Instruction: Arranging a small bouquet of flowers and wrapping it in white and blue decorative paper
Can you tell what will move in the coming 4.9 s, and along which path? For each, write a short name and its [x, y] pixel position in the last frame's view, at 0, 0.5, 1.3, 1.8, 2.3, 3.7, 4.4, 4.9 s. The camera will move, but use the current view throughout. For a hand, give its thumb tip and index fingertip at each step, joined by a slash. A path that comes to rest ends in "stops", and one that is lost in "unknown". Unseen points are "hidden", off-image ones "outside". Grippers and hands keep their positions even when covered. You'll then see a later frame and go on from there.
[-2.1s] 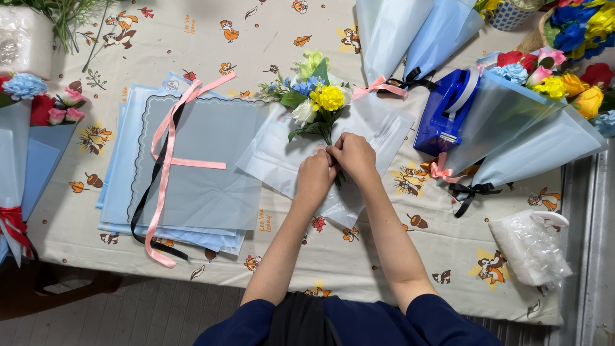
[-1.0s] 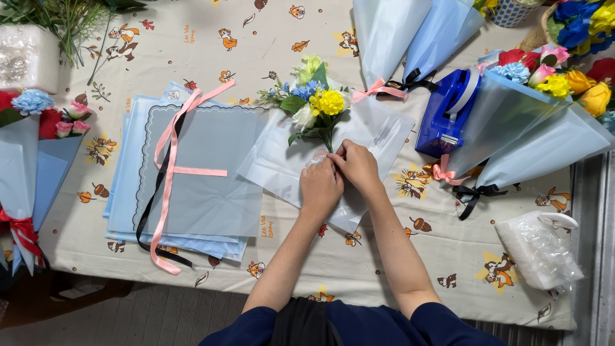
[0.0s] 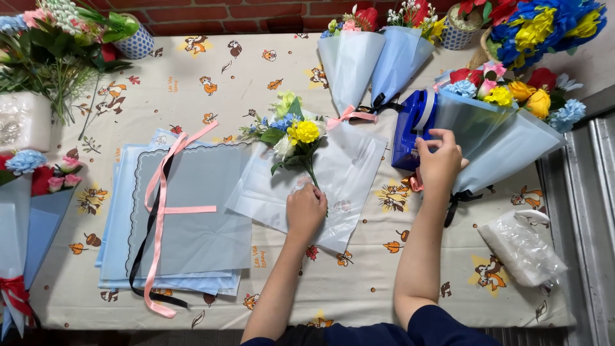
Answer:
small bouquet of yellow, white and blue flowers: [295, 135] [299, 134] [289, 141] [283, 145] stops
left hand: [322, 195]/[317, 197] [323, 194]/[317, 198] [326, 201]/[298, 188] [326, 203]/[278, 176] stops
right hand: [421, 140]/[431, 136] [419, 152]/[433, 148] [435, 175]/[445, 153] [317, 182]/[311, 167] [311, 188]/[311, 176] [319, 187]/[326, 185] [319, 188]/[331, 172] [326, 162]/[321, 154]

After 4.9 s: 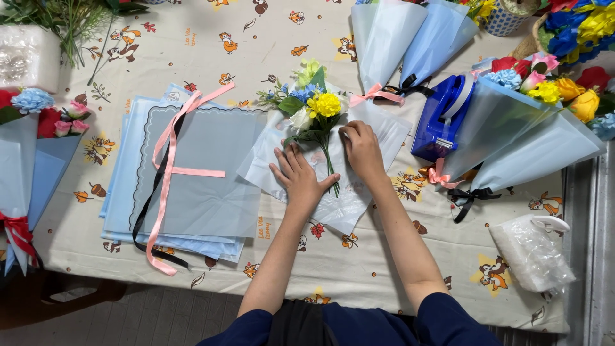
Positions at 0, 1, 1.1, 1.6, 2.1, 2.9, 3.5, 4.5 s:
left hand: [338, 180]/[293, 146] [341, 176]/[300, 135] stops
right hand: [345, 139]/[340, 130] [342, 138]/[348, 120] [343, 137]/[350, 119] [351, 137]/[352, 121] [346, 155]/[330, 161] [345, 153]/[335, 130] [329, 159]/[344, 119] [350, 154]/[354, 131]

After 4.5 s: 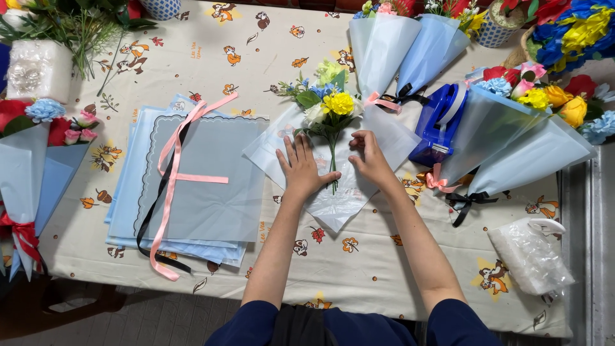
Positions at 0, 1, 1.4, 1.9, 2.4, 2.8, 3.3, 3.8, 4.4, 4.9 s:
left hand: [343, 176]/[303, 137] [341, 176]/[303, 138] [341, 176]/[303, 137] [332, 177]/[303, 138] [327, 166]/[303, 138] [334, 176]/[302, 139] [333, 175]/[303, 138] [332, 176]/[303, 138] [323, 171]/[318, 165] [330, 175]/[330, 169]
right hand: [350, 159]/[353, 137] [342, 213]/[334, 186] [338, 213]/[330, 189] [340, 205]/[341, 203] [341, 174]/[345, 176] [340, 170]/[346, 174] [336, 171]/[333, 164] [336, 169]/[331, 162] [337, 168]/[332, 163] [341, 170]/[335, 163]

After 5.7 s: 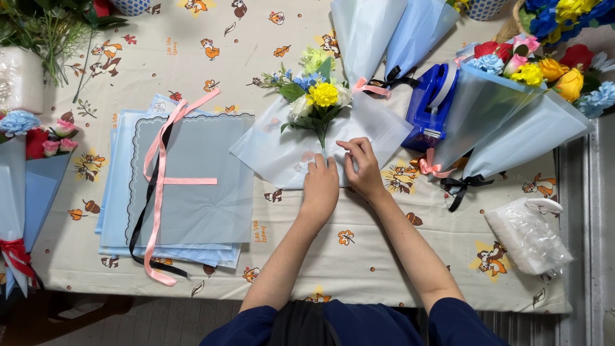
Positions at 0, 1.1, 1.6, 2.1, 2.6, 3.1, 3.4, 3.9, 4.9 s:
right hand: [349, 154]/[336, 141] [433, 119]/[439, 118] [434, 128]/[449, 128] [426, 149]/[439, 147] [425, 148]/[437, 144] [435, 142]/[438, 137] [360, 139]/[361, 129] [327, 145]/[326, 129] [315, 149]/[326, 129]

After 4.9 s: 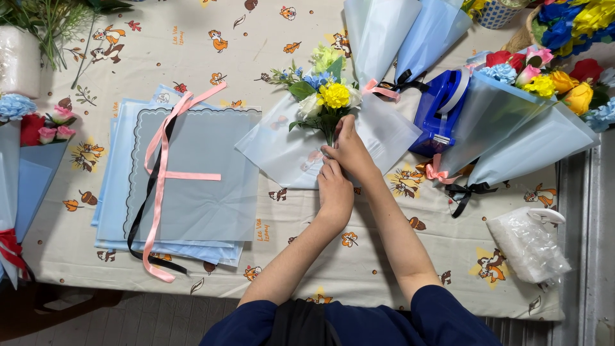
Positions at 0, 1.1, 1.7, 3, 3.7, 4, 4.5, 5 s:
left hand: [335, 184]/[329, 169] [336, 178]/[335, 158] [328, 179]/[335, 162] [331, 163]/[336, 164] [333, 164]/[339, 162] [332, 161]/[329, 152] [340, 182]/[333, 160] [332, 189]/[331, 158]
right hand: [324, 149]/[337, 130] [334, 149]/[350, 139] [348, 144]/[353, 127] [347, 144]/[354, 125] [350, 145]/[356, 125] [352, 143]/[358, 124] [352, 148]/[348, 141] [345, 194]/[343, 183]

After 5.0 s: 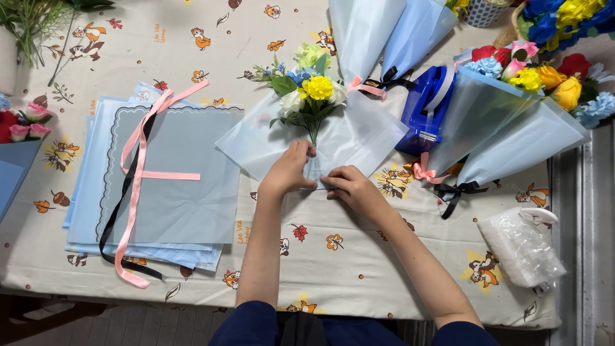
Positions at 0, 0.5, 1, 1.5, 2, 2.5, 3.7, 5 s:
translucent white wrapping sheet: [312, 139] [311, 139] [309, 138] [308, 138] [304, 136] [291, 137] stops
left hand: [314, 188]/[312, 156] [312, 187]/[310, 154] [316, 185]/[310, 155] [316, 180]/[309, 156] [319, 178]/[309, 155] [326, 174]/[313, 152] [324, 157]/[309, 151] [302, 192]/[304, 179]
right hand: [326, 193]/[324, 181] [325, 173]/[326, 177] [328, 168]/[318, 164] [347, 173]/[360, 168] [322, 180]/[337, 179] [332, 171]/[334, 170] [330, 175]/[330, 163] [325, 181]/[323, 179]

